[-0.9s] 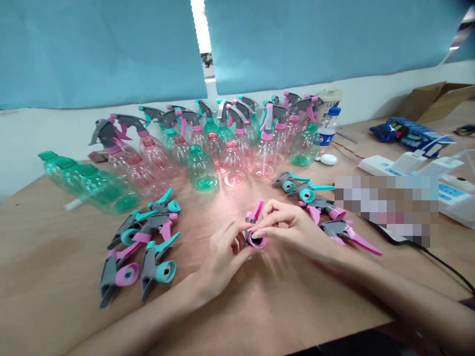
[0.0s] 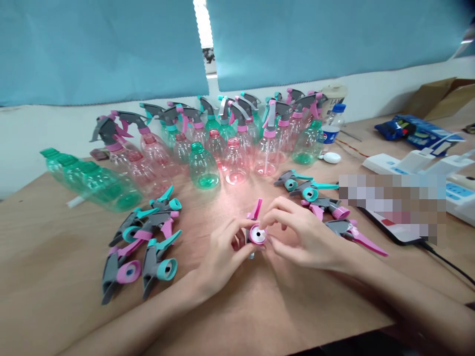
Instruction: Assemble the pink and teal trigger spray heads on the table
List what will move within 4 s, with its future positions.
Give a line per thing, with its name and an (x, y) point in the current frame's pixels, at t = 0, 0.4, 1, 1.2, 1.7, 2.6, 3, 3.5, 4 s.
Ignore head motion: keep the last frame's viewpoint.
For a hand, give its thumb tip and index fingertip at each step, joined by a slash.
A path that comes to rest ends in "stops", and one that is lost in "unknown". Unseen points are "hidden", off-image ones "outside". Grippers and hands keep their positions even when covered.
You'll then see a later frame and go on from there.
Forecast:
pink and gray trigger spray head: (255, 231) (257, 234) (253, 232) (254, 232) (252, 231) (258, 221) (294, 206) stops
left hand: (259, 243)/(259, 232) (257, 246)/(261, 236) (255, 244)/(263, 233) (256, 244)/(263, 233) (256, 244)/(262, 234) (261, 238)/(266, 222) (302, 213)/(307, 199) (212, 238)/(222, 235) (134, 262)/(137, 238)
right hand: (268, 239)/(261, 234) (271, 245)/(263, 239) (263, 240)/(261, 236) (264, 236)/(263, 237) (266, 241)/(260, 237) (293, 198)/(300, 191) (306, 188)/(313, 182) (281, 216)/(286, 214) (248, 254)/(239, 231)

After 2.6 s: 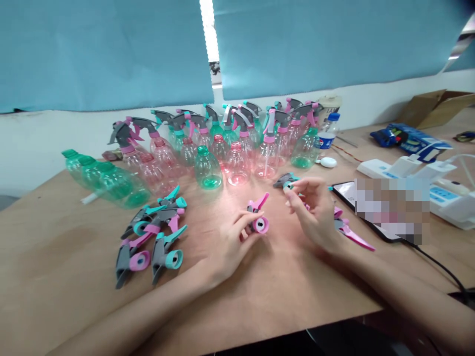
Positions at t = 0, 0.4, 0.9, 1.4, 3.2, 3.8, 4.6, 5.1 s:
pink and gray trigger spray head: (258, 220) (291, 206) stops
teal and gray trigger spray head: (164, 254) (164, 254) (164, 254) (164, 254) (195, 298) (244, 218) stops
left hand: (260, 233)/(265, 218) (297, 211)/(302, 198) (216, 229)/(225, 228) (146, 249)/(149, 230) (209, 314)/(223, 308) (248, 228)/(252, 215) (249, 228)/(254, 211) (253, 228)/(258, 209)
right hand: (288, 196)/(294, 189) (299, 187)/(306, 181) (278, 211)/(282, 210) (248, 247)/(240, 227) (240, 245)/(232, 234) (254, 231)/(252, 224) (255, 232)/(249, 219) (258, 228)/(249, 222)

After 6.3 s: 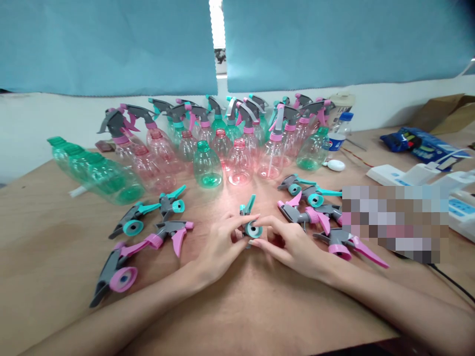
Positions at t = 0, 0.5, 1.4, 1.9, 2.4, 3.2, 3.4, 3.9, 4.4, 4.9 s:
white round gasket: (254, 229) (255, 231) (254, 230) (255, 232) (255, 231) (256, 232) (257, 231) (259, 227) (262, 223) (269, 222)
left hand: (248, 237)/(261, 219) (249, 239)/(262, 223) (246, 238)/(261, 223) (246, 239)/(262, 223) (250, 239)/(264, 227) (252, 239)/(263, 229) (256, 241)/(263, 233) (260, 242)/(264, 241) (253, 236)/(261, 222) (250, 241)/(256, 225)
right hand: (257, 244)/(252, 231) (259, 243)/(255, 233) (258, 245)/(253, 232) (259, 244)/(255, 233) (258, 243)/(255, 232) (256, 245)/(253, 232) (253, 247)/(252, 234) (251, 245)/(253, 248) (261, 229)/(269, 235) (268, 220)/(276, 230)

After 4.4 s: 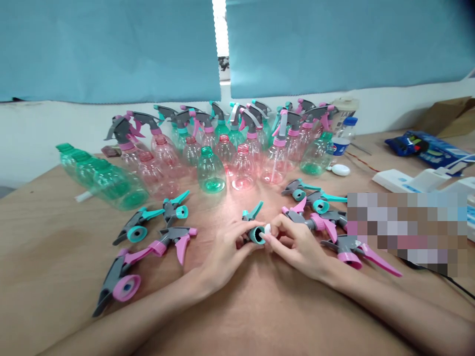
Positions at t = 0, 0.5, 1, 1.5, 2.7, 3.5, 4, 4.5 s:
white round gasket: (267, 230) (275, 229) (268, 231) (267, 237) (260, 239) (261, 239) (259, 238) hidden
left hand: (257, 243)/(266, 228) (254, 248)/(261, 232) (261, 248)/(266, 232) (265, 248)/(267, 231) (262, 249)/(266, 233) (263, 249)/(261, 237) (258, 247)/(261, 234) (254, 243)/(258, 232)
right hand: (266, 237)/(275, 242) (273, 227)/(282, 238) (268, 240)/(271, 239) (266, 242)/(266, 235) (270, 236)/(260, 236) (274, 242)/(268, 241) (271, 240)/(270, 238) (262, 233)/(265, 231)

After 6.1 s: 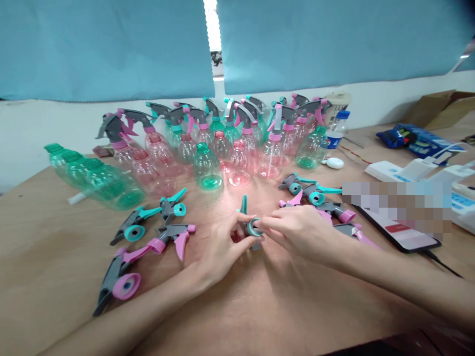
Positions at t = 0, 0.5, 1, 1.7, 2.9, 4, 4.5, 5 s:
teal and gray trigger spray head: (252, 226) (257, 233) (286, 229) (302, 192) (306, 200) stops
pink and gray trigger spray head: (119, 280) (119, 280) (119, 280) (119, 280) (73, 322) (244, 234) (247, 225) (250, 226)
white round gasket: hidden (262, 238) (300, 238) hidden hidden hidden hidden hidden
left hand: (260, 239)/(255, 225) (269, 251)/(264, 233) (299, 250)/(304, 229) (313, 201)/(312, 198) (116, 308)/(133, 289) (259, 237)/(253, 229) (260, 231)/(254, 227) (260, 236)/(256, 227)
right hand: (266, 226)/(268, 235) (275, 240)/(273, 242) (334, 257)/(319, 254) (382, 281)/(368, 258) (163, 293)/(152, 248) (259, 236)/(255, 234) (258, 232)/(250, 226) (257, 231)/(254, 229)

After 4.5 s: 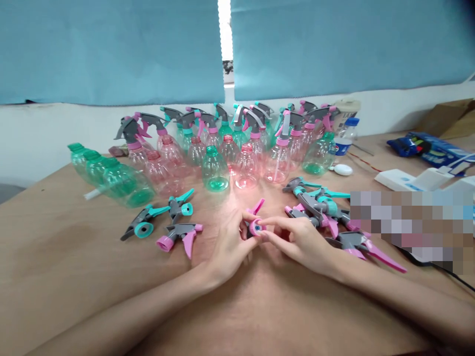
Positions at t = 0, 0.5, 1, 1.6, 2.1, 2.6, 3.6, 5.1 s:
pink and gray trigger spray head: (254, 226) (256, 225) (258, 228) (257, 219) (252, 212) (252, 212) (265, 227) (264, 233)
white round gasket: (258, 227) (260, 230) (264, 232) (270, 234) (271, 242) (276, 241) (275, 230) (268, 237)
left hand: (266, 233)/(260, 229) (265, 238)/(262, 229) (264, 245)/(264, 231) (266, 234)/(259, 226) (260, 225)/(252, 217) (262, 226)/(252, 217) (274, 244)/(270, 227) (273, 249)/(273, 233)
right hand: (264, 234)/(256, 228) (263, 234)/(260, 231) (266, 232)/(266, 239) (275, 225)/(278, 237) (269, 246)/(274, 247) (273, 247)/(281, 239) (271, 235)/(276, 223) (279, 242)/(279, 242)

